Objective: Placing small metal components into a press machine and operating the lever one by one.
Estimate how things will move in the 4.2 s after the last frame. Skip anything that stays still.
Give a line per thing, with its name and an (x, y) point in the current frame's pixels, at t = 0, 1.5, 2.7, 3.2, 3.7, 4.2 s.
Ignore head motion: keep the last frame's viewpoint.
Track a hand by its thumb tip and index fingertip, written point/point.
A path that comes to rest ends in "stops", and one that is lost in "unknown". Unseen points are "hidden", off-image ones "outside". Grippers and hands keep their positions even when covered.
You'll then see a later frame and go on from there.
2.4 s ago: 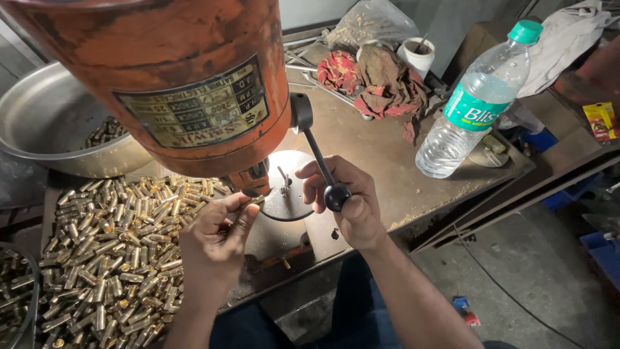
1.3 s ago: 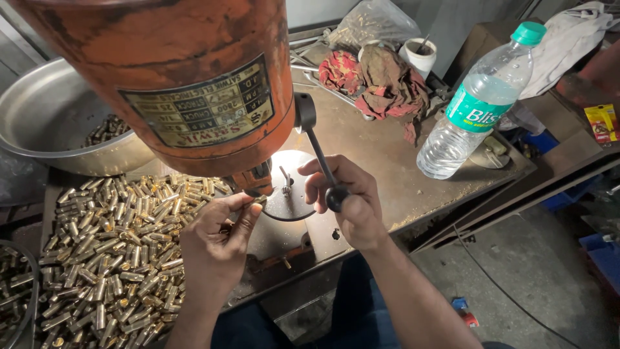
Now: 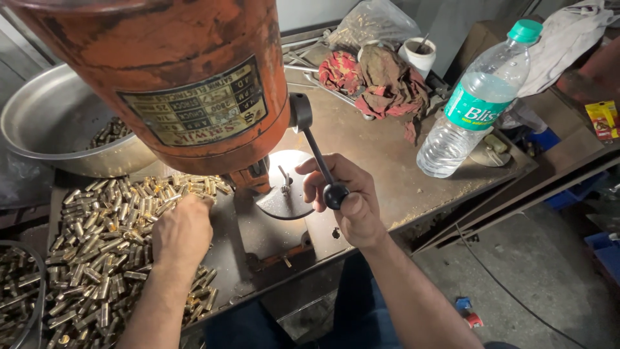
small brass cylindrical pin: (208, 200) (259, 199) hidden hidden hidden hidden
left hand: (202, 212)/(200, 213) (258, 208)/(248, 196) (238, 224)/(224, 213) (223, 223)/(223, 215) (232, 226)/(224, 214) (229, 226)/(223, 213)
right hand: (360, 205)/(304, 170) (333, 195)/(305, 170) (368, 196)/(308, 167) stops

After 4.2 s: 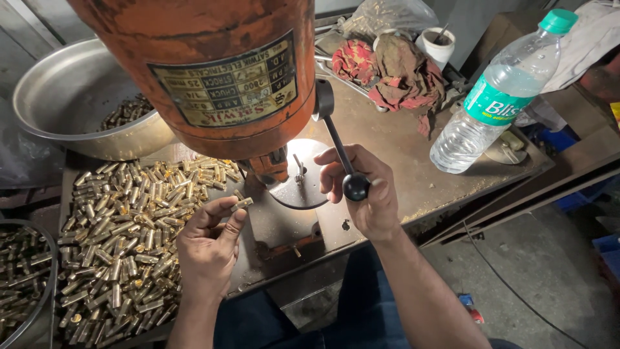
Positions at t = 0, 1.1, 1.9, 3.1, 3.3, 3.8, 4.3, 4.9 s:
small brass cylindrical pin: (243, 203) (271, 191) (271, 192) (268, 192) (249, 185) hidden hidden hidden
small brass cylindrical pin: hidden hidden hidden hidden hidden hidden (231, 191) (260, 192)
left hand: (242, 215)/(235, 202) (268, 196)/(259, 186) (269, 199)/(261, 190) (268, 199)/(262, 186) (243, 194)/(240, 184) (235, 207)/(228, 193) (232, 199)/(238, 181) (247, 191)/(255, 190)
right hand: (389, 189)/(327, 156) (350, 191)/(316, 158) (341, 187)/(318, 160) (385, 201)/(317, 162) stops

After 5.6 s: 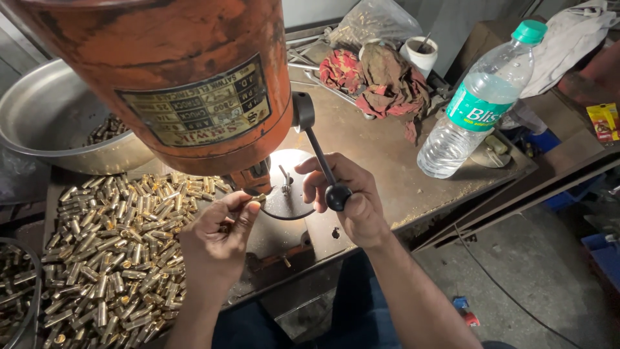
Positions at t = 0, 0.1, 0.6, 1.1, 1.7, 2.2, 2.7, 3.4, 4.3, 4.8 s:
small brass cylindrical pin: hidden hidden hidden hidden hidden hidden (246, 206) (260, 201) (260, 203) hidden
left hand: (254, 205)/(247, 195) (255, 206)/(248, 196) (257, 207)/(248, 197) (257, 206)/(248, 197) (219, 203)/(219, 193) (216, 215)/(217, 209) (243, 214)/(237, 210) (257, 207)/(248, 198) (257, 209)/(248, 199) (153, 130)/(144, 131)
right hand: (364, 205)/(303, 170) (350, 201)/(303, 170) (326, 192)/(305, 170) (333, 196)/(306, 171) (363, 208)/(304, 168) (365, 207)/(305, 169) (365, 209)/(305, 171) (332, 197)/(307, 170) (331, 199)/(308, 175) (362, 211)/(306, 180)

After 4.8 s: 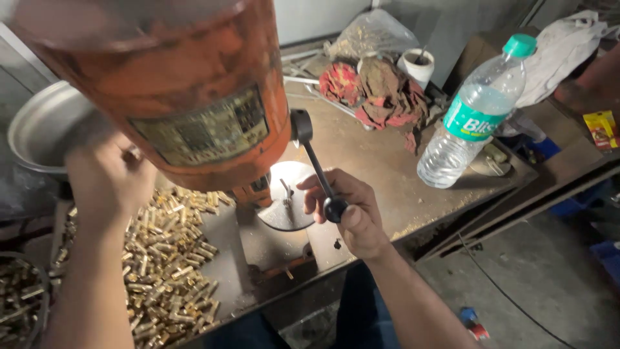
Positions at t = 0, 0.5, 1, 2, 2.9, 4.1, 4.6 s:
small brass cylindrical pin: hidden hidden hidden hidden (245, 220) (263, 212) (263, 212)
left hand: (159, 141)/(150, 141) (157, 145)/(153, 148) (225, 193)/(230, 189) (233, 189)/(216, 196) (238, 231)/(237, 219) (259, 215)/(250, 206) (258, 215)/(250, 207)
right hand: (359, 216)/(306, 187) (355, 218)/(305, 190) (325, 239)/(313, 191) (304, 244)/(315, 216) (295, 239)/(365, 203) (304, 240)/(344, 202) (313, 233)/(335, 195)

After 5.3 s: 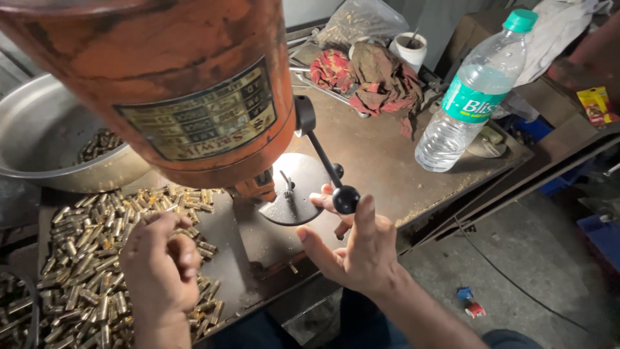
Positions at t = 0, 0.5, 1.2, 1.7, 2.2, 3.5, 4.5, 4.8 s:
small brass cylindrical pin: hidden hidden hidden (246, 209) (261, 206) (263, 210) hidden hidden
left hand: (159, 219)/(175, 222) (198, 210)/(213, 205) (211, 198)/(203, 193) (247, 219)/(240, 204) (260, 212)/(249, 203) (260, 215)/(249, 205) (208, 207)/(196, 211) (210, 217)/(200, 203)
right hand: (304, 228)/(372, 191) (303, 234)/(370, 193) (371, 202)/(307, 178) (362, 207)/(335, 155) (361, 190)/(289, 159) (315, 205)/(296, 170) (380, 193)/(305, 211) (378, 195)/(304, 208)

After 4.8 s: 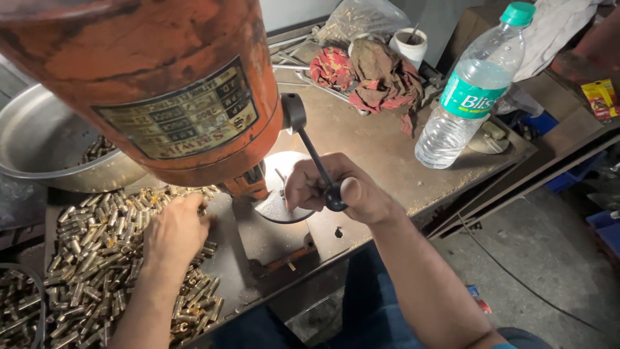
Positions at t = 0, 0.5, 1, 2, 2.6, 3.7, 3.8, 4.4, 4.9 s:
small brass cylindrical pin: hidden (214, 211) (224, 205) (255, 206) (256, 205) hidden hidden hidden hidden
small brass cylindrical pin: hidden hidden hidden hidden hidden (212, 212) (213, 209) (232, 209) (249, 204)
left hand: (211, 216)/(201, 202) (202, 222)/(208, 200) (221, 209)/(218, 197) (253, 212)/(243, 201) (253, 212)/(244, 202) (209, 215)/(206, 208) (211, 212)/(205, 210) (229, 219)/(226, 206) (243, 213)/(236, 202)
right hand: (364, 191)/(297, 206) (362, 191)/(295, 204) (364, 191)/(302, 205) (306, 201)/(283, 170) (330, 202)/(288, 189) (375, 175)/(293, 202) (378, 177)/(293, 203) (377, 179)/(296, 203) (385, 183)/(295, 202)

